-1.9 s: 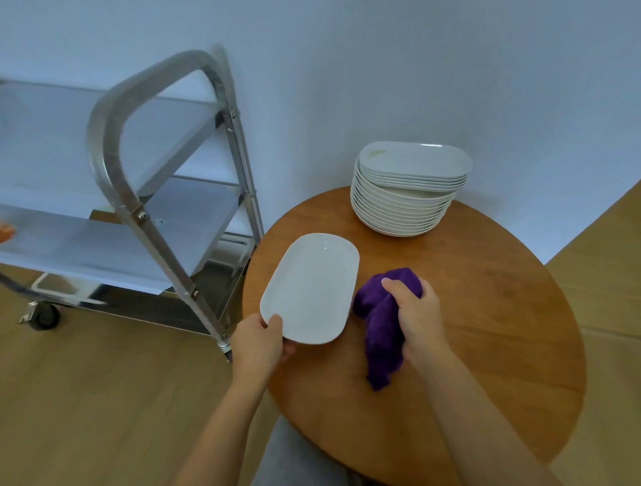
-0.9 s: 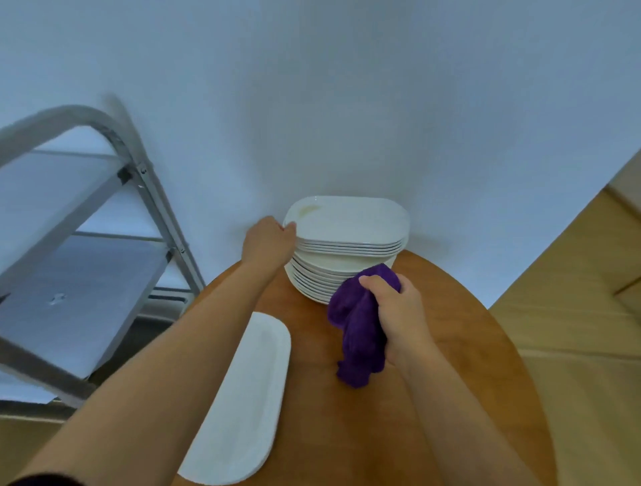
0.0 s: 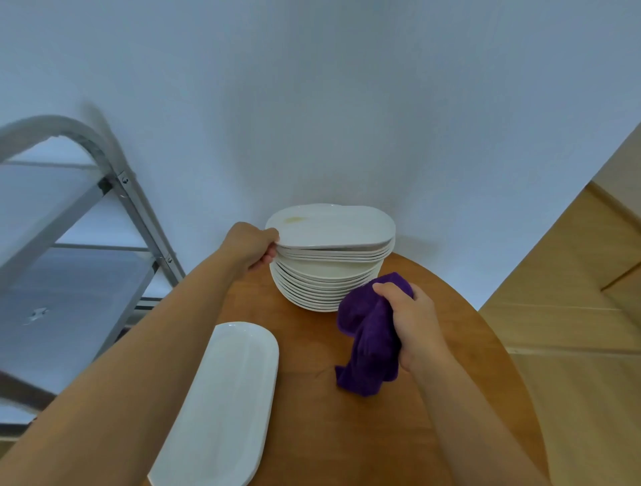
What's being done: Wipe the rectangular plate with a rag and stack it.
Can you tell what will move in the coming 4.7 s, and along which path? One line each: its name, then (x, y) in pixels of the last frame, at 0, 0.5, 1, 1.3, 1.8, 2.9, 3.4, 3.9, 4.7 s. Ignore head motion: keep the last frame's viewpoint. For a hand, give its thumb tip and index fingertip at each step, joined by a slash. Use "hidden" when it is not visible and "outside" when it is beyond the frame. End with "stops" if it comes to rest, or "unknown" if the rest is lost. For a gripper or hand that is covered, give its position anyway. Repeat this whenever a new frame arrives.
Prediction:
purple rag: (371, 333) (386, 335) outside outside outside outside outside outside outside
white rectangular plate: (330, 225) (339, 266) (334, 423) outside outside outside outside outside outside
left hand: (274, 235)/(274, 248) (266, 271)/(263, 292) (235, 396)/(272, 392) outside outside outside outside outside outside/(280, 481)
right hand: (371, 282)/(377, 282) (391, 277)/(395, 276) (412, 439)/(412, 427) (466, 465)/(501, 389) outside/(307, 464) outside outside outside outside

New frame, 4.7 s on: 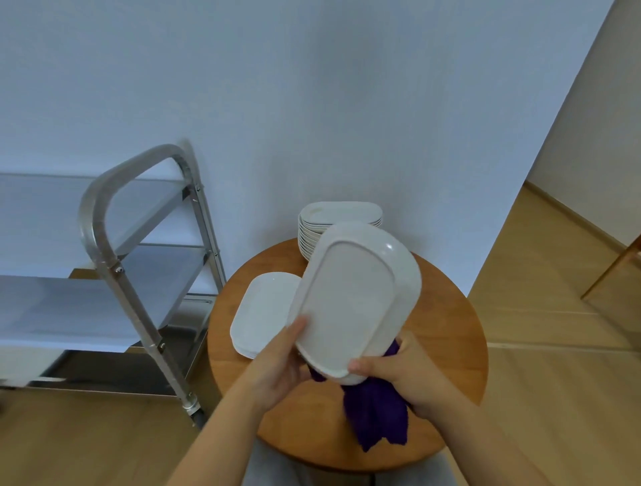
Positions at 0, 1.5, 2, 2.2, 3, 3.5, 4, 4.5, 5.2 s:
purple rag: (376, 409) (401, 316) (372, 350) (390, 357) (350, 323) (369, 356) (385, 372) (355, 346) (332, 338)
white rectangular plate: (355, 301) (340, 315) (357, 299) (346, 340) (330, 322) (311, 303) (334, 331) (303, 330) (269, 313)
left hand: (311, 309)/(318, 311) (299, 335)/(321, 294) (340, 331)/(329, 297) (322, 300)/(339, 300) (318, 293)/(334, 295) (291, 276)/(299, 270) (349, 356)/(330, 314) (258, 362)/(266, 363) (254, 334)/(260, 355)
right hand: (344, 369)/(342, 335) (388, 282)/(391, 249) (381, 285)/(407, 274) (369, 297)/(379, 277) (317, 288)/(330, 256) (365, 319)/(369, 302) (381, 320)/(396, 307) (351, 293)/(366, 283) (324, 298)/(339, 290)

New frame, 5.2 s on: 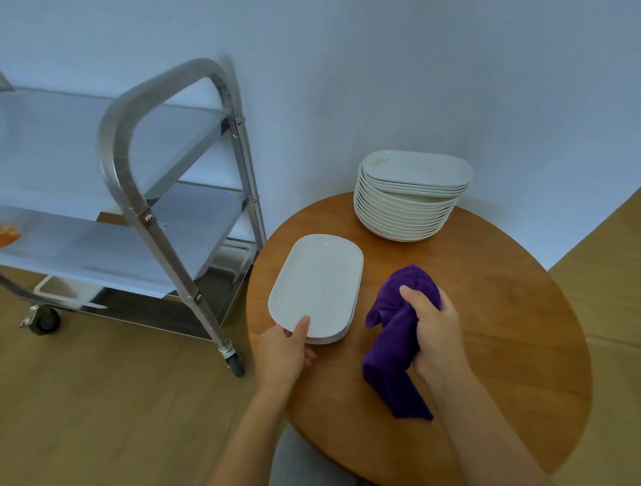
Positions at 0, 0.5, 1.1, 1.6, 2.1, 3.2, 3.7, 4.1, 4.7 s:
purple rag: (398, 336) (423, 286) (455, 246) (461, 259) (476, 302) (538, 347) (465, 349) (439, 356) (470, 335)
white rectangular plate: (418, 168) (418, 168) (422, 166) (407, 161) (443, 224) (456, 354) (459, 335) (449, 322) (410, 324)
left hand: (299, 312)/(305, 336) (372, 213)/(364, 235) (379, 179)/(381, 181) (364, 178)/(368, 180) (378, 225)/(378, 245) (371, 297)/(400, 304) (378, 313)/(389, 302) (350, 296)/(386, 324) (347, 270)/(354, 275)
right hand: (394, 285)/(411, 275) (425, 237)/(434, 228) (458, 203)/(460, 197) (478, 205)/(474, 208) (490, 256)/(489, 245) (461, 292)/(487, 266) (378, 328)/(388, 271) (399, 424)/(390, 368) (452, 387)/(466, 358)

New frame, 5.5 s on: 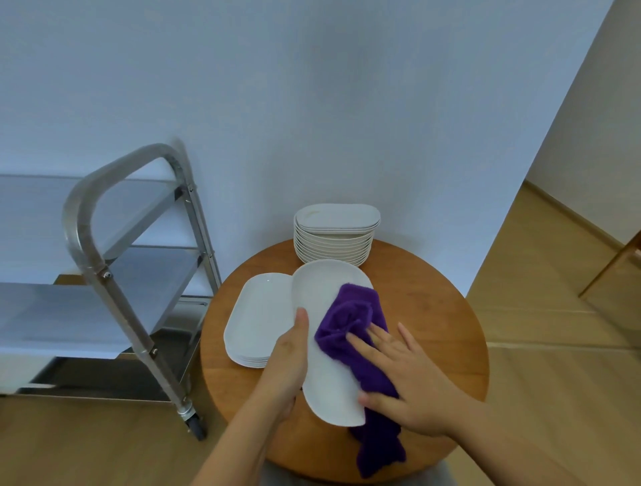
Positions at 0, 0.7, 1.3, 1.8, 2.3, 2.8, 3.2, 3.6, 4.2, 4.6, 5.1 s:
purple rag: (361, 356) (346, 362) (366, 381) (399, 364) (359, 355) (402, 365) (376, 355) (386, 357) (365, 375) (333, 338) (366, 386)
white rectangular plate: (334, 341) (334, 341) (328, 316) (338, 330) (326, 378) (340, 331) (343, 308) (358, 323) (334, 323) (329, 312) (308, 322)
left hand: (300, 306)/(318, 314) (292, 298)/(311, 309) (278, 303)/(303, 323) (305, 334)/(304, 306) (333, 349)/(341, 325) (317, 322)/(320, 291) (313, 307)/(300, 282) (309, 315)/(321, 307) (322, 312)/(324, 300) (296, 296)/(307, 290) (290, 303)/(304, 312)
right hand: (351, 391)/(342, 330) (298, 346)/(295, 296) (348, 339)/(357, 311) (403, 306)/(396, 298) (323, 325)/(315, 282) (378, 332)/(385, 299) (403, 303)/(409, 300) (385, 300)/(395, 290) (359, 315)/(377, 284) (296, 319)/(304, 267) (364, 346)/(367, 335)

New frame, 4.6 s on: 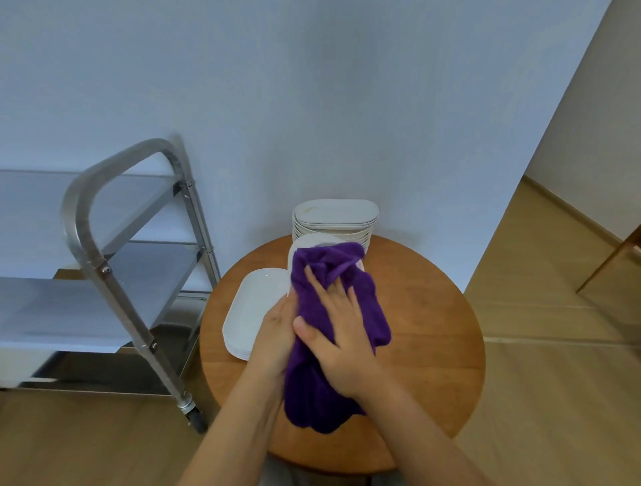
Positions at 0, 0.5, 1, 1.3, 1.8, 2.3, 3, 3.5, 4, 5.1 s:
purple rag: (330, 331) (363, 379) (371, 348) (359, 346) (333, 348) (331, 346) (355, 292) (366, 289) (366, 276) (442, 327)
white rectangular plate: (327, 306) (306, 316) (325, 322) (310, 332) (265, 310) stops
white rectangular plate: (337, 211) (337, 211) (337, 211) (337, 211) (337, 211) (337, 211) (337, 211) (339, 212) (337, 209) (353, 318)
left hand: (294, 290)/(304, 284) (288, 297)/(302, 305) (289, 327)/(260, 303) (252, 351)/(260, 365) (230, 337)/(237, 346) (241, 322)/(241, 345) (339, 218)/(337, 214) (341, 220)/(342, 220) (332, 221)/(342, 217) (299, 293)/(319, 290)
right hand: (293, 312)/(302, 261) (361, 340)/(365, 328) (366, 300)/(376, 286) (353, 297)/(360, 290) (330, 299)/(346, 293) (328, 300)/(339, 295) (357, 261)/(364, 258) (373, 250)/(380, 250) (378, 235)/(378, 242) (443, 272)/(438, 276)

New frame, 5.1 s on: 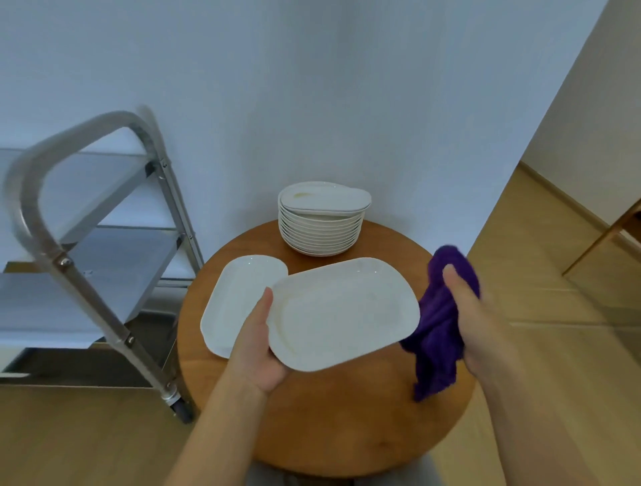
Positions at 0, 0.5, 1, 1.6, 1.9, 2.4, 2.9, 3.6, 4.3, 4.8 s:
purple rag: (439, 323) (380, 300) (328, 322) (359, 341) (346, 331) (359, 354) (350, 345) (372, 413) (409, 318) (372, 352)
white rectangular plate: (343, 314) (348, 337) (339, 326) (314, 332) (304, 302) (300, 329) (319, 387) (341, 325) (321, 345) (330, 375)
left hand: (283, 287)/(306, 283) (284, 305)/(314, 301) (275, 303)/(301, 303) (260, 296)/(270, 300) (304, 309)/(301, 307) (268, 323)/(279, 320) (301, 343)/(307, 339) (275, 306)/(290, 346) (304, 342)/(304, 314) (320, 366)/(323, 335)
right hand: (442, 263)/(436, 267) (349, 295)/(375, 256) (280, 349)/(266, 305) (367, 398)/(347, 353) (333, 362)/(336, 341) (369, 411)/(344, 351) (376, 382)/(325, 337) (372, 370)/(367, 326) (369, 310)/(385, 256) (313, 312)/(314, 308)

